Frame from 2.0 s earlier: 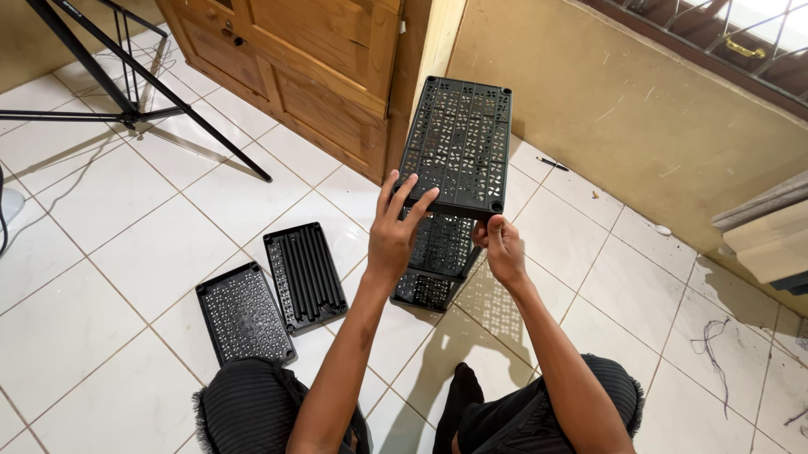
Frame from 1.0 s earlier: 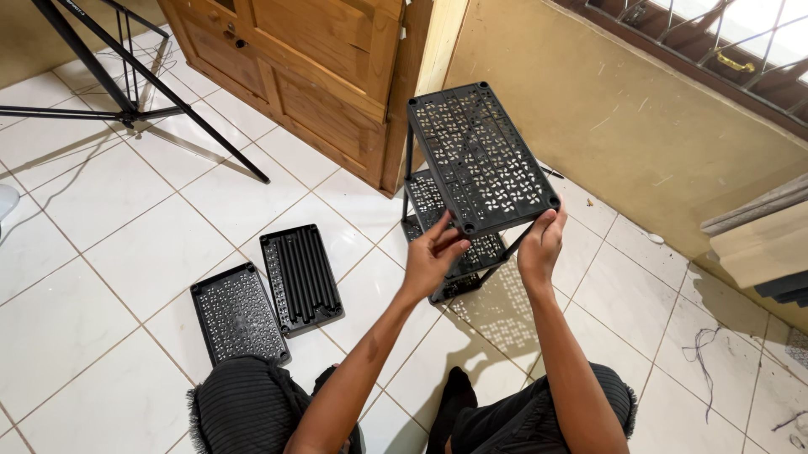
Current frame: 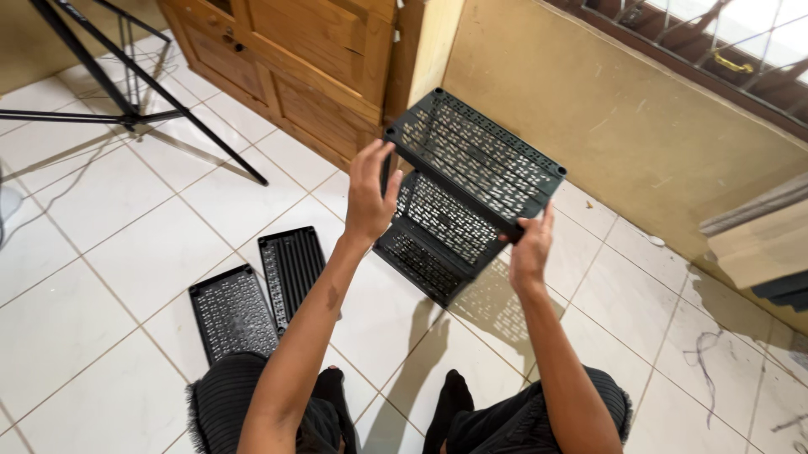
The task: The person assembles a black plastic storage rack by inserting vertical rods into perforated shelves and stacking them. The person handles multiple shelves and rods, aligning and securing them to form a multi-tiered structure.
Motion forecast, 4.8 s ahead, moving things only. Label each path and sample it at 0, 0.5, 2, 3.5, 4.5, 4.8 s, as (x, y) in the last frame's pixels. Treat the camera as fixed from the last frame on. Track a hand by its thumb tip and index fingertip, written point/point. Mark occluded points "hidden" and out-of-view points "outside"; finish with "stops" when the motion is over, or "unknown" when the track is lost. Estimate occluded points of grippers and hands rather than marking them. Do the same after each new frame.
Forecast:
black perforated plastic shelf: (476, 161) (480, 170) (488, 172) (427, 158) (452, 154) (440, 154)
black two-tier rack with upright rods: (444, 227) (441, 238) (454, 242) (433, 250) (420, 260) (422, 255)
left hand: (398, 171)/(389, 147) (389, 174)/(392, 162) (404, 201)/(422, 208) (464, 220)/(466, 191) (462, 214)/(492, 200) (463, 216)/(493, 199)
right hand: (526, 217)/(546, 194) (538, 216)/(564, 194) (496, 216)/(518, 188) (494, 226)/(481, 218) (497, 226)/(470, 228) (498, 224)/(474, 233)

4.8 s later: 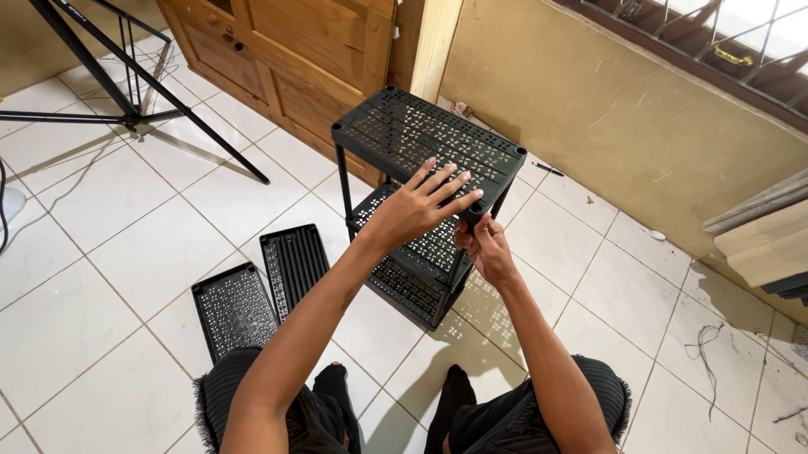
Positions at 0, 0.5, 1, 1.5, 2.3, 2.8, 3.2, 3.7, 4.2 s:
black perforated plastic shelf: (429, 148) (436, 146) (434, 149) (425, 151) (423, 151) (427, 148) (456, 161) (460, 168) (461, 167)
left hand: (453, 208)/(482, 190) (451, 202)/(484, 191) (467, 213)/(494, 196) (461, 205)/(490, 189) (466, 207)/(489, 189) (455, 201)/(484, 185) (460, 223)/(492, 214) (457, 226)/(436, 208) (484, 244)/(476, 233)
right hand: (489, 215)/(466, 225) (483, 222)/(462, 226) (482, 218)/(472, 229) (490, 215)/(485, 211) (492, 210)/(480, 210) (500, 210)/(482, 207) (541, 200)/(525, 204) (547, 196)/(531, 208) (546, 196)/(536, 202)

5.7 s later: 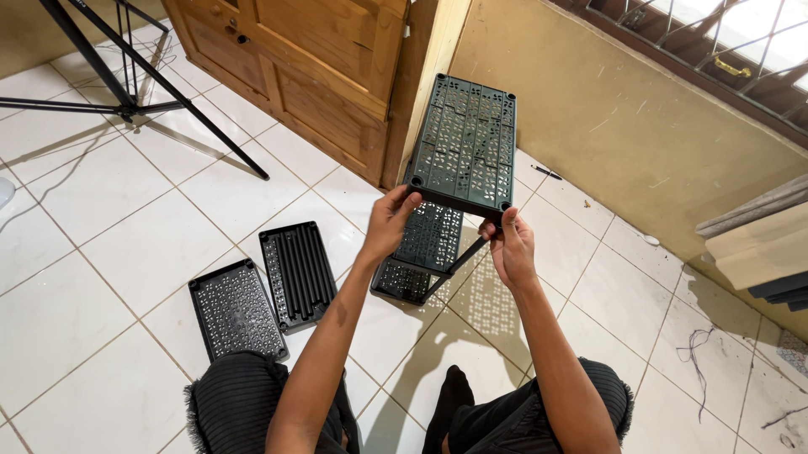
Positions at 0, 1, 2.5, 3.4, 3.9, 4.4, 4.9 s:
black perforated plastic shelf: (463, 144) (477, 155) (492, 164) (462, 156) (430, 153) (435, 158) (444, 162)
black two-tier rack with upright rods: (422, 238) (421, 237) (442, 236) (439, 233) (412, 250) stops
left hand: (419, 196)/(425, 196) (411, 190)/(396, 172) (420, 198)/(429, 173) (417, 193)/(418, 170) (448, 216)/(459, 189) (455, 225)/(475, 208) (445, 225)/(463, 214)
right hand: (516, 209)/(492, 215) (479, 224)/(469, 224) (492, 212)/(486, 207) (539, 204)/(516, 207) (491, 222)/(468, 220) (486, 229)/(463, 230) (489, 225)/(478, 218)

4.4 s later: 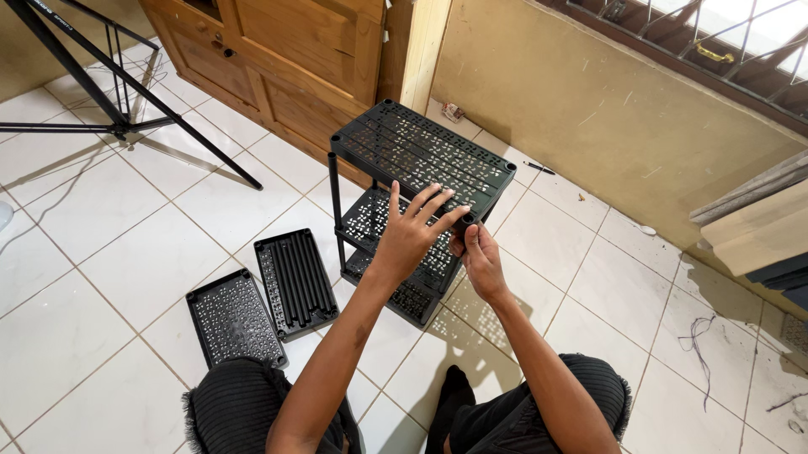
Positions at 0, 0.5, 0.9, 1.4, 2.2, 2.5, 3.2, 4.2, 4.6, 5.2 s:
black perforated plastic shelf: (423, 160) (432, 163) (434, 163) (430, 165) (447, 161) (449, 160) (456, 163) (442, 167) (465, 162) (453, 163)
left hand: (445, 225)/(463, 208) (435, 226)/(453, 214) (432, 233)/(450, 218) (451, 250)/(465, 218) (418, 222)/(453, 207) (420, 225)/(448, 201) (441, 222)/(443, 219) (463, 240)/(452, 231) (460, 235)/(447, 220) (403, 192)/(414, 183)
right hand: (477, 228)/(454, 230) (479, 224)/(469, 218) (486, 217)/(477, 215) (499, 212)/(483, 221) (521, 204)/(507, 204) (532, 203)/(499, 205) (526, 203)/(512, 206) (529, 204)/(508, 204) (539, 220)/(523, 218) (497, 230)/(490, 235)

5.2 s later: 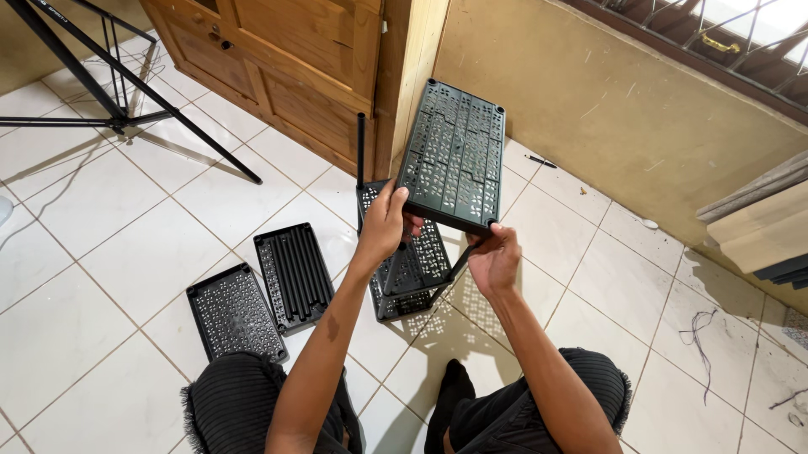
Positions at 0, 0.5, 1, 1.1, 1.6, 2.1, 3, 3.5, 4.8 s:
black perforated plastic shelf: (453, 156) (462, 155) (461, 157) (453, 159) (437, 150) (442, 119) (291, 102) (188, 151) (187, 328)
left hand: (403, 187)/(414, 178) (399, 183)/(410, 173) (396, 175)/(410, 164) (395, 179)/(410, 171) (387, 199)/(399, 184) (383, 210)/(380, 178) (243, 224)/(228, 186) (172, 265)/(132, 228) (164, 367)/(143, 361)
right hand: (498, 224)/(491, 230) (489, 233)/(486, 243) (482, 226)/(472, 237) (484, 224)/(472, 232) (479, 232)/(464, 223) (484, 219)/(476, 208) (334, 213)/(352, 183) (244, 224)/(266, 197) (221, 348)/(226, 320)

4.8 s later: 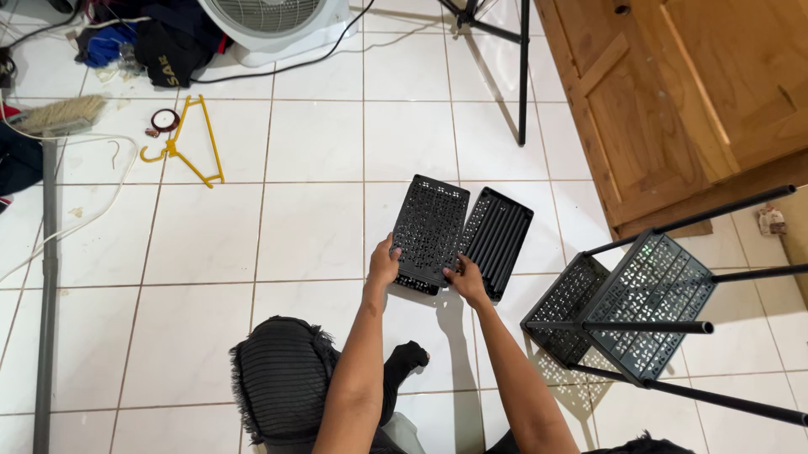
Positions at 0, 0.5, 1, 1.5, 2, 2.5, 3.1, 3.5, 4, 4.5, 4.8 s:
black perforated plastic shelf: (429, 230) (426, 236) (425, 240) (424, 238) (428, 237) (445, 238) stops
black two-tier rack with upright rods: (638, 309) (638, 309) (638, 309) (638, 309) (638, 309) (638, 309) (638, 309) (638, 309) (651, 299) (645, 299) (657, 311)
left hand: (400, 245)/(391, 228) (396, 257)/(390, 237) (389, 264)/(389, 243) (386, 268)/(386, 248) (410, 272)/(416, 251) (476, 245)/(479, 225) (644, 268)/(666, 243) (746, 307)/(776, 298) outside outside/(793, 332) outside/(805, 327)
right hand: (441, 268)/(456, 250) (440, 280)/(450, 260) (436, 286)/(440, 266) (440, 283)/(446, 264) (443, 283)/(447, 256) (477, 264)/(488, 240) (616, 285)/(636, 252) (698, 350)/(726, 303) outside outside/(791, 409) outside/(797, 414)

